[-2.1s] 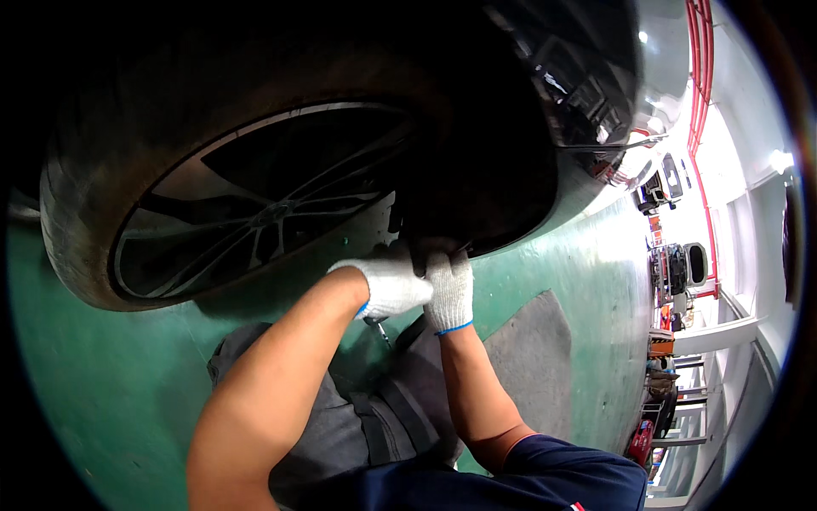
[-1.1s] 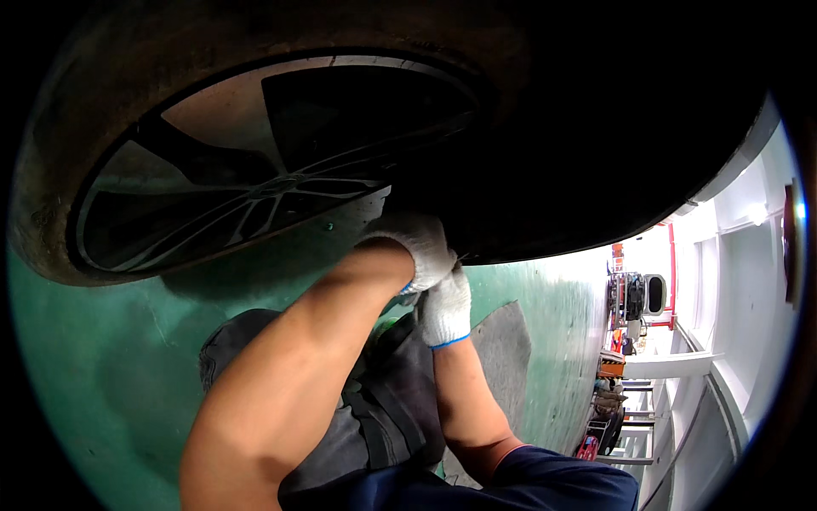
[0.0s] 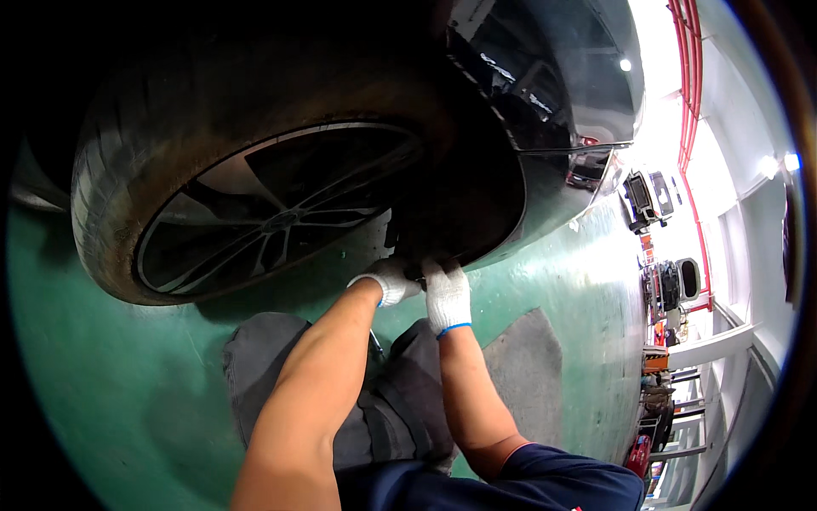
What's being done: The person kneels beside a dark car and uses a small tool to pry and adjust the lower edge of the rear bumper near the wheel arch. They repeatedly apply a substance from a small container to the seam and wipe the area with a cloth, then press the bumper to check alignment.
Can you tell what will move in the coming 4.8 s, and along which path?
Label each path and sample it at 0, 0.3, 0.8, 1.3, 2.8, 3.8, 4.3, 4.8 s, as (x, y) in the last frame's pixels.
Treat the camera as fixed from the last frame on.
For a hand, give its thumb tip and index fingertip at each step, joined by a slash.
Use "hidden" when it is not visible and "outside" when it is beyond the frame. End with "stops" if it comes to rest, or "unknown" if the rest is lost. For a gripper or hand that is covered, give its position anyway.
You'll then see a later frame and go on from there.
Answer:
left hand: (428, 284)/(414, 272) (419, 279)/(406, 268) (421, 260)/(411, 249) (423, 276)/(418, 265) (433, 306)/(414, 314) (433, 286)/(414, 271) (432, 255)/(420, 273) (427, 243)/(422, 230)
right hand: (430, 260)/(428, 255) (433, 266)/(424, 263) (434, 269)/(434, 263) (435, 282)/(436, 268) (436, 273)/(432, 273) (432, 259)/(425, 251) (456, 273)/(444, 271) (471, 271)/(460, 274)

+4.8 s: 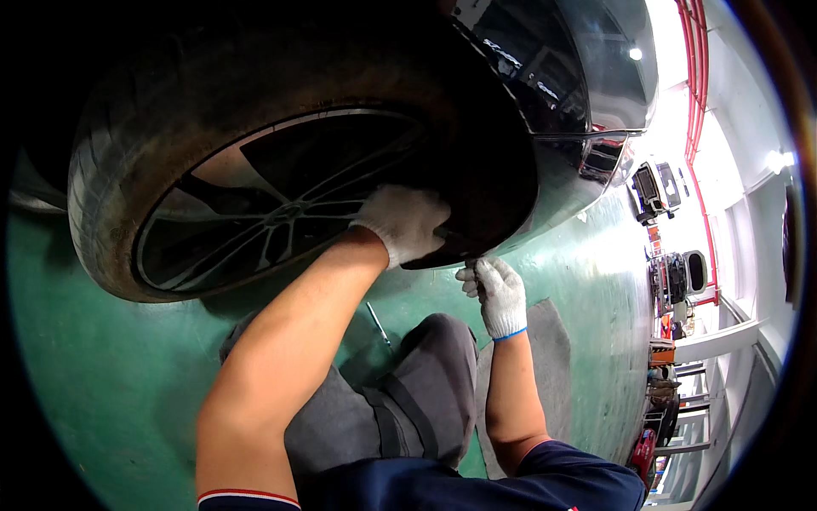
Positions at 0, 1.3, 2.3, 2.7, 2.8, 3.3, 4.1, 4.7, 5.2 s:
small green-handled pry tool: hidden hidden (433, 307) (360, 319) hidden hidden hidden hidden hidden
left hand: (438, 233)/(433, 219) (447, 237)/(426, 236) (408, 264)/(382, 268) (391, 261)/(383, 249) (390, 253)/(388, 246) (415, 300)/(403, 300) (393, 251)/(391, 253) (408, 233)/(412, 228) (448, 252)/(446, 250)
right hand: (483, 261)/(471, 264) (449, 283)/(439, 283) (436, 282)/(423, 279) (374, 305)/(368, 309) (366, 331)/(365, 333) (361, 353)/(365, 347) (300, 327)/(300, 323) (318, 355)/(314, 349) (328, 348)/(322, 339)

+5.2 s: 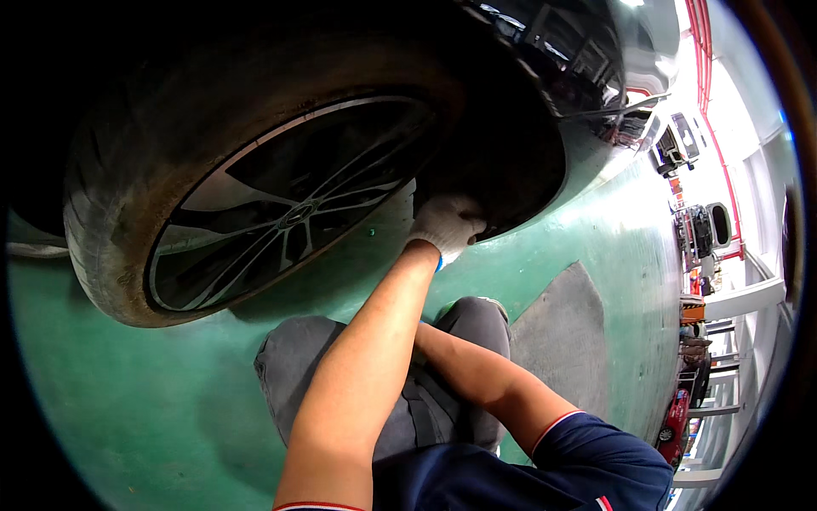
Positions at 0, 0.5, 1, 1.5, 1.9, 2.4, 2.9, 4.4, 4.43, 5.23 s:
left hand: (481, 223)/(479, 221) (484, 228)/(484, 230) (500, 221)/(501, 219) (495, 220)/(496, 217) (494, 220)/(494, 218) (494, 218)/(491, 220) (486, 217)/(482, 230) (448, 227)/(449, 222) (450, 227)/(450, 223) (453, 224)/(449, 212)
right hand: (368, 336)/(361, 327) (370, 335)/(363, 327) (370, 336)/(363, 328) (368, 332)/(361, 324) (368, 331)/(359, 323) (363, 325)/(354, 319) (355, 323)/(346, 317) (355, 315)/(348, 307) (355, 314)/(349, 306) (344, 312)/(337, 307)

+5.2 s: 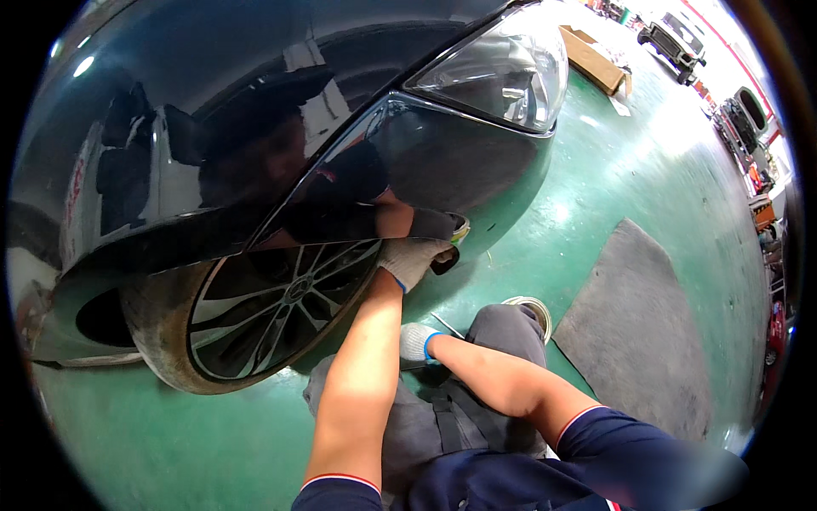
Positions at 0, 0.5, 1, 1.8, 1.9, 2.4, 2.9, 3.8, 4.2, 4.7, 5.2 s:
small green-handled pry tool: hidden hidden hidden hidden hidden (320, 313) (310, 297) (286, 325) (319, 334) (307, 348) (302, 340)
left hand: (445, 249)/(440, 238) (453, 240)/(453, 236) (476, 234)/(483, 229) (376, 198)/(384, 203) (398, 192)/(411, 203) (377, 190)/(394, 192) (363, 188)/(375, 185) (496, 237)/(472, 229) (495, 233)/(475, 225) (490, 232)/(469, 228) (498, 231)/(473, 222)
right hand: (388, 347)/(384, 344) (400, 355)/(399, 349) (443, 346)/(444, 342) (417, 357)/(416, 355) (422, 345)/(421, 341) (430, 277)/(433, 271) (408, 288)/(419, 280) (383, 261)/(388, 263) (382, 285)/(411, 281) (368, 299)/(400, 291) (362, 289)/(397, 282)

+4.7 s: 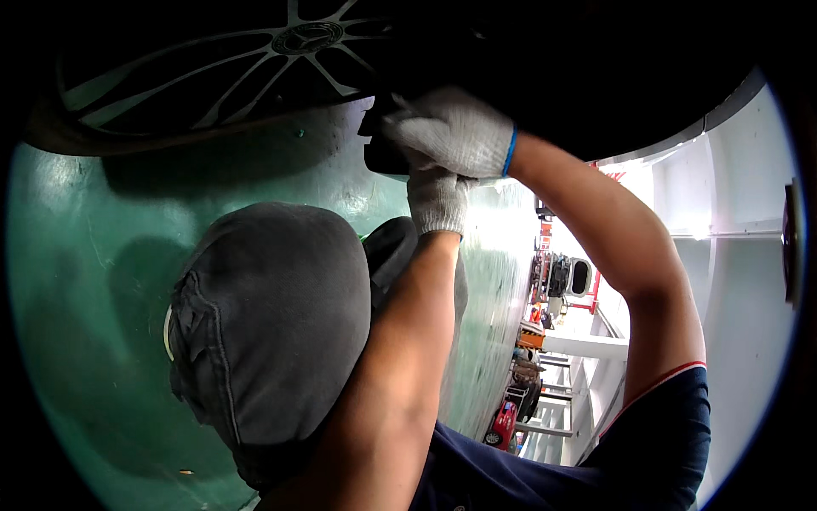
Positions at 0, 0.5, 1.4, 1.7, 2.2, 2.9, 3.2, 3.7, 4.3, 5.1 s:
small green-handled pry tool: (403, 106) (399, 85) (442, 323) hidden hidden hidden (472, 336) (472, 336) hidden hidden
left hand: (469, 174)/(449, 155) (472, 179)/(457, 154) (392, 198)/(359, 170) (385, 180)/(358, 157) (389, 181)/(367, 159) (328, 167)/(300, 149) (342, 150)/(308, 128) (399, 170)/(364, 152) (429, 240)/(413, 242) (357, 155)/(356, 159)
right hand: (388, 127)/(415, 151) (393, 110)/(415, 140) (410, 321)/(402, 331) (330, 347)/(327, 348) (344, 330)/(339, 328) (398, 271)/(393, 263) (347, 246)/(339, 245) (401, 278)/(395, 269) (430, 249)/(429, 225) (365, 236)/(363, 227)

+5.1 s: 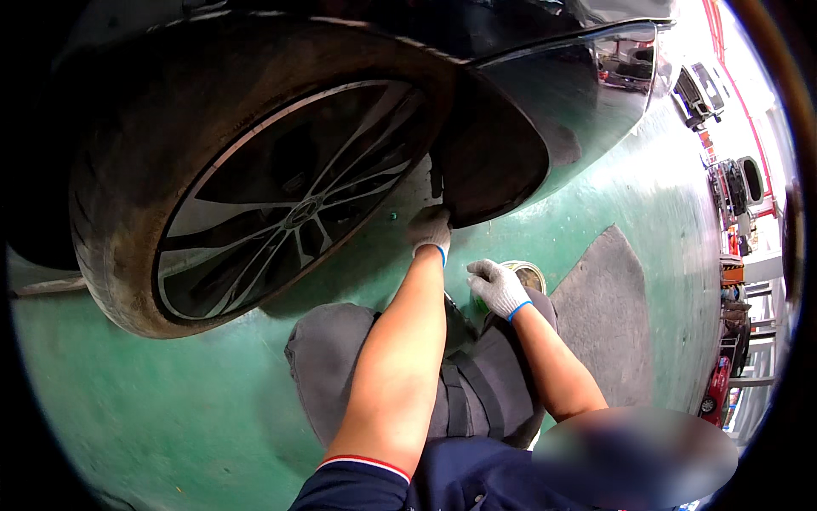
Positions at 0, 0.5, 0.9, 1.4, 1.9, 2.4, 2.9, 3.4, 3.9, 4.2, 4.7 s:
left hand: (445, 209)/(447, 211) (446, 206)/(443, 204) (442, 206)/(440, 205) (440, 219)/(438, 218) (439, 206)/(438, 210) (437, 206)/(455, 211) (438, 205)/(454, 208) (443, 204)/(458, 208) (432, 191)/(427, 192) (415, 154)/(415, 138) (364, 129)/(372, 132)
right hand: (472, 279)/(473, 269) (469, 283)/(469, 273) (473, 284)/(471, 273) (472, 285)/(468, 276) (474, 280)/(469, 272) (476, 280)/(473, 271) (476, 285)/(475, 274) (476, 288)/(474, 277) (433, 297)/(434, 299) (437, 302)/(434, 298) (538, 268)/(533, 257)

